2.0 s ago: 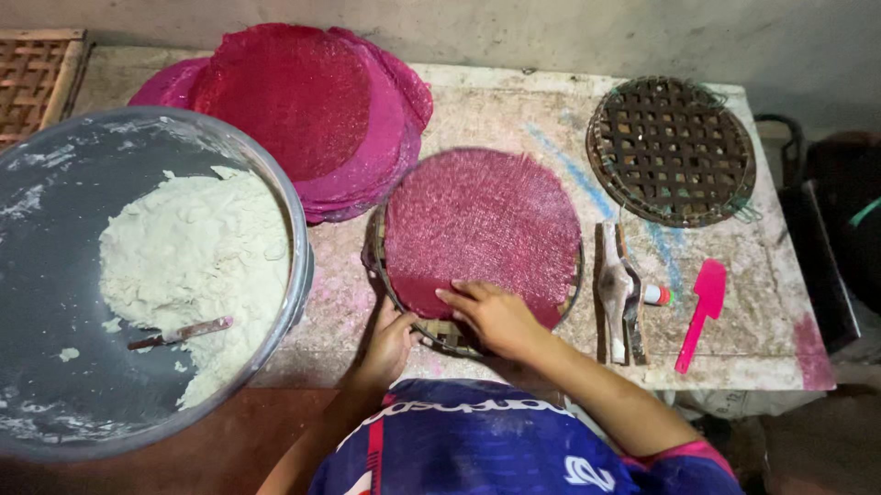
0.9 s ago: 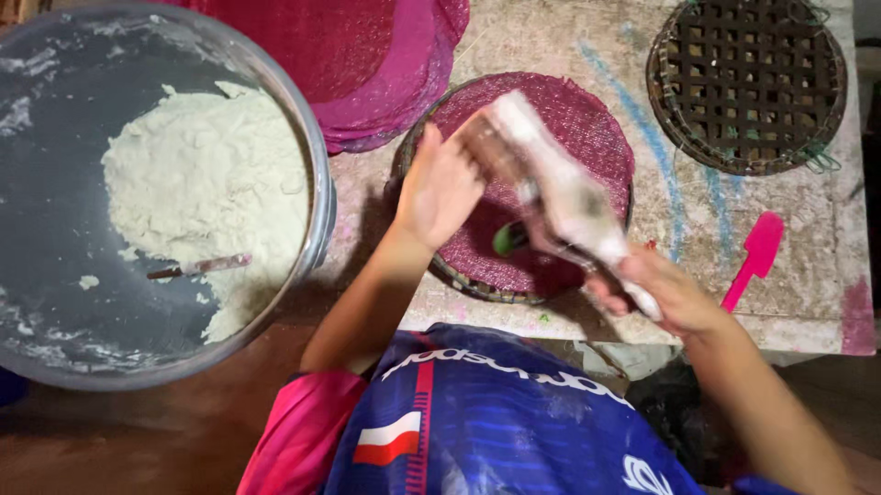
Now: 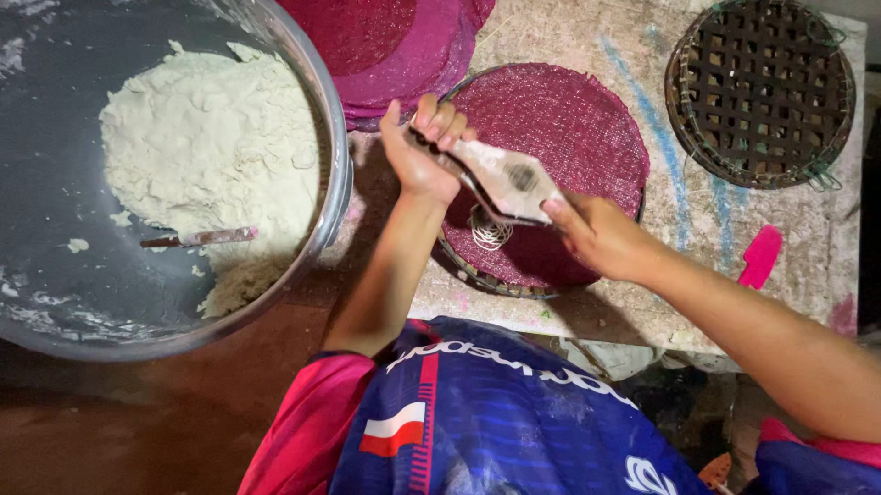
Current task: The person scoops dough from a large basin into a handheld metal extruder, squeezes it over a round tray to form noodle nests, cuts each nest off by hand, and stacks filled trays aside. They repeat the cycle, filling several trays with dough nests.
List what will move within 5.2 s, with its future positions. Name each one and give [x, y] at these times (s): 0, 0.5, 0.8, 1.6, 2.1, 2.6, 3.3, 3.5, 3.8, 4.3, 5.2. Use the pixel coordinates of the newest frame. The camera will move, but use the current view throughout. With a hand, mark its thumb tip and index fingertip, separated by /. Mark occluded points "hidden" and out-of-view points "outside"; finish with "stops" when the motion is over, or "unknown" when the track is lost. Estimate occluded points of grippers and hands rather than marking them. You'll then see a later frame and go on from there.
metal dough extruder press: [507, 187] [524, 173] [527, 164] [450, 369] [143, 289] [23, 234] outside outside outside outside outside
metal dough spoon: [200, 238] [200, 238] [200, 238] [200, 238] [200, 238] [200, 238] [247, 219] [254, 222] [266, 226] [292, 235] [56, 207]
left hand: [398, 104]/[422, 133] [415, 114]/[479, 125] [457, 161]/[463, 156] [416, 357]/[440, 318] [167, 345]/[194, 321] [124, 218]/[73, 184] [85, 225]/[18, 204] [82, 225]/[24, 206] [78, 224]/[4, 205] [81, 220]/outside [104, 189]/outside
right hand: [553, 202]/[567, 237] [568, 192]/[577, 210] [570, 187]/[581, 206] [510, 315]/[499, 292] [268, 126]/[218, 127] [151, 188]/[132, 156] [283, 215]/[282, 211] [282, 199]/[271, 189] [295, 200]/[297, 192] [313, 217]/[313, 214] [200, 233]/[106, 203]

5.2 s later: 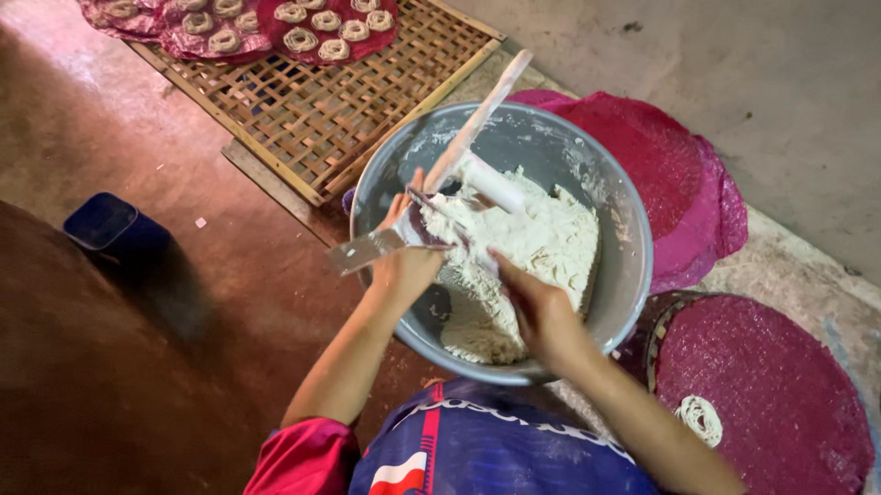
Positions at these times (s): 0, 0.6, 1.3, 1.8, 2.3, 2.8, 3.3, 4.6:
metal dough extruder press: [429, 213] [440, 216] [470, 247] [439, 205] [579, 285] [774, 438] [823, 438] [765, 353]
metal dough spoon: [461, 237] [520, 264] [496, 272] [477, 253] [477, 285] [477, 315] stops
left hand: [449, 231]/[421, 172] [437, 226]/[422, 174] [490, 283]/[485, 223] [441, 229]/[415, 162] [529, 340]/[546, 310] [727, 444]/[751, 425] [747, 357]/[823, 299] [681, 255]/[703, 256]
right hand: [518, 299]/[495, 251] [554, 273]/[537, 261] [536, 292]/[527, 277] [504, 291]/[498, 253] [686, 300]/[690, 209] [838, 494]/outside outside/[776, 489] [816, 395]/[787, 430]

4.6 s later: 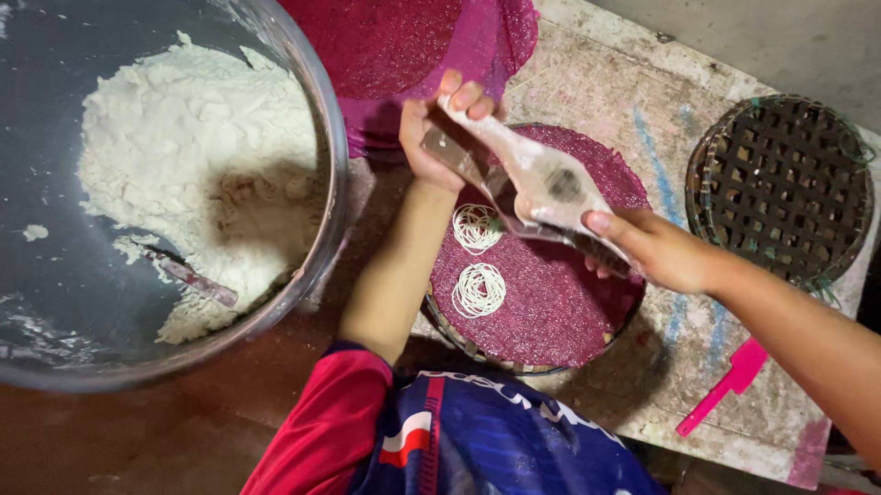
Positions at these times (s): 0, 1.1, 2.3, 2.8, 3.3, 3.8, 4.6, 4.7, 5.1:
metal dough extruder press: [540, 193] [575, 169] [570, 134] [587, 175] [555, 232] [569, 226] [612, 198] [621, 197] [661, 206]
left hand: [423, 100]/[445, 94] [446, 44]/[486, 58] [493, 76]/[525, 120] [468, 124]/[509, 110] [447, 114]/[478, 142] [460, 115]/[487, 139] [497, 202]/[511, 179] [508, 198]/[524, 190] [523, 183]/[519, 182]
right hand: [594, 220]/[584, 257] [623, 184]/[596, 234] [616, 156]/[602, 190] [641, 212]/[611, 254] [606, 254]/[597, 293] [612, 246]/[612, 285] [652, 237]/[633, 258] [666, 242]/[640, 261] [712, 265]/[653, 261]

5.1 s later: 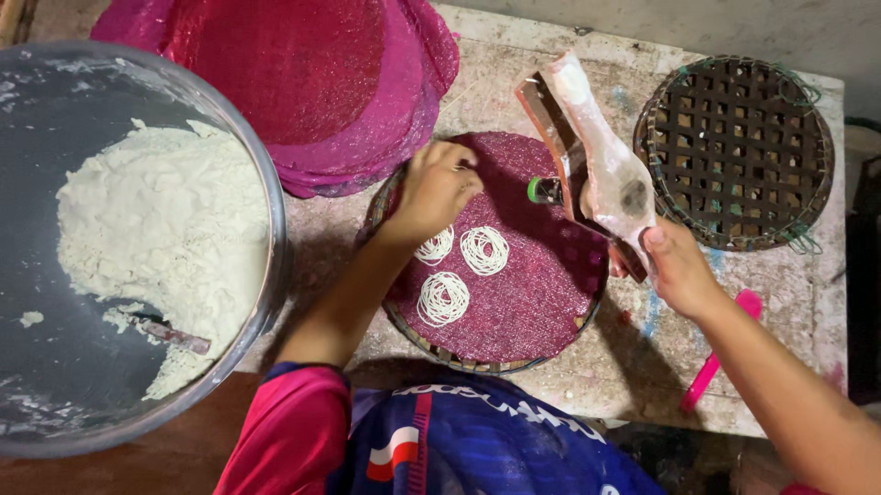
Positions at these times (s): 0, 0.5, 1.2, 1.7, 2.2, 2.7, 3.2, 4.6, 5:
metal dough extruder press: [603, 186] [543, 211] [530, 155] [533, 147] [549, 122] [369, 428] [199, 311] outside outside
metal dough spoon: [169, 334] [169, 334] [169, 334] [169, 334] [169, 334] [169, 334] hidden [220, 269] [233, 279]
left hand: [476, 190]/[473, 190] [437, 103]/[483, 99] [404, 75]/[443, 102] [431, 72]/[478, 75] [473, 166]/[467, 138] [367, 436]/[403, 382] [157, 353]/[187, 340] [32, 307]/outside [24, 312]/outside
right hand: [658, 231]/[613, 239] [602, 225]/[581, 269] [569, 171]/[575, 192] [579, 163]/[583, 183] [577, 162]/[581, 156] [444, 466]/[434, 375] [294, 236]/[259, 231] [227, 265]/[227, 255] [304, 288]/[293, 282]

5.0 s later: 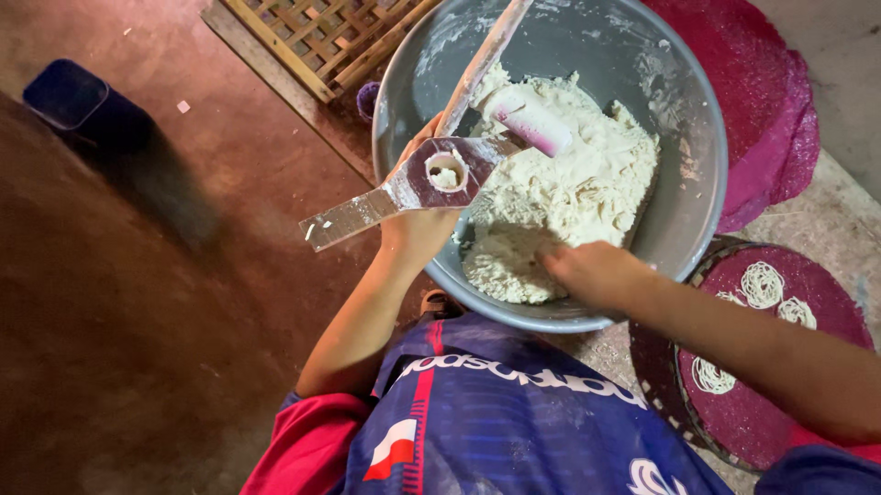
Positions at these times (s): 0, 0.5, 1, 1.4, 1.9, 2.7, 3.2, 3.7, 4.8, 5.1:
metal dough extruder press: [452, 162] [460, 166] [489, 188] [486, 181] [486, 170] [483, 157] [477, 126] [486, 87] [864, 452] [840, 420]
metal dough spoon: [538, 235] [602, 273] [555, 211] [545, 214] [550, 210] [565, 178] [574, 140] [536, 169] [498, 236] [498, 236]
left hand: [475, 174]/[458, 135] [472, 187]/[466, 138] [505, 207]/[511, 176] [497, 204]/[502, 163] [494, 195]/[495, 171] [502, 186]/[504, 122] [489, 136]/[487, 77] [483, 114]/[446, 11] [799, 457]/[826, 437] [731, 367]/[750, 320]
right hand: [571, 276]/[554, 263] [652, 295]/[635, 287] [604, 234]/[598, 227] [574, 233]/[571, 222] [577, 224]/[570, 213] [641, 215]/[629, 204] [585, 195]/[573, 131] [552, 197]/[542, 161] outside outside/[777, 432]

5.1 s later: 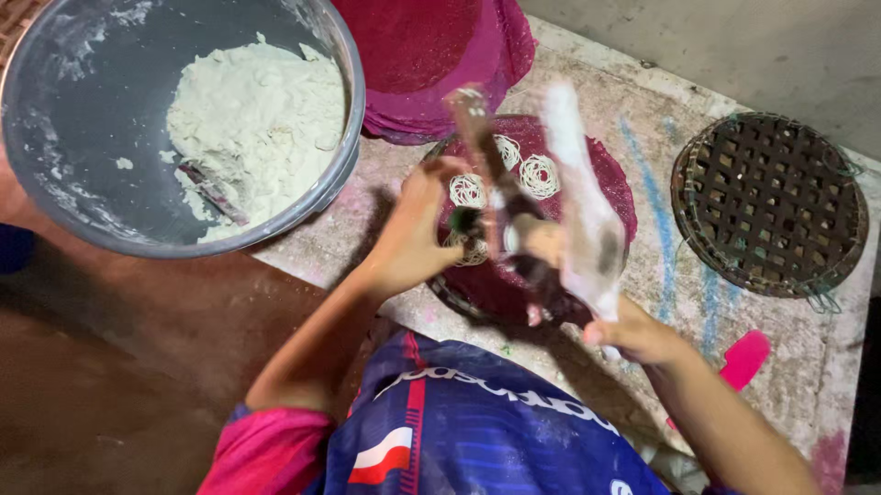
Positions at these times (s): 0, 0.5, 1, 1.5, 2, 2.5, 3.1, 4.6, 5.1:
metal dough extruder press: [562, 241] [617, 215] [549, 241] [536, 232] [537, 219] [540, 210] [589, 255] [598, 238] [609, 215]
round woven bamboo tray: [523, 227] [512, 220] [515, 205] stops
left hand: [464, 233]/[453, 182] [421, 172]/[419, 143] [465, 163]/[486, 136] [439, 156]/[455, 154] [443, 135]/[461, 134] [467, 196]/[491, 214] [503, 152]/[529, 156] [519, 236]/[525, 213] [526, 106]/[547, 130]
right hand: [595, 338]/[541, 279] [631, 292]/[592, 262] [618, 267]/[581, 304] [587, 253]/[577, 310] [585, 244]/[585, 299] [588, 240]/[573, 272] [638, 279]/[604, 327] [637, 275]/[625, 304] [651, 242]/[639, 292]

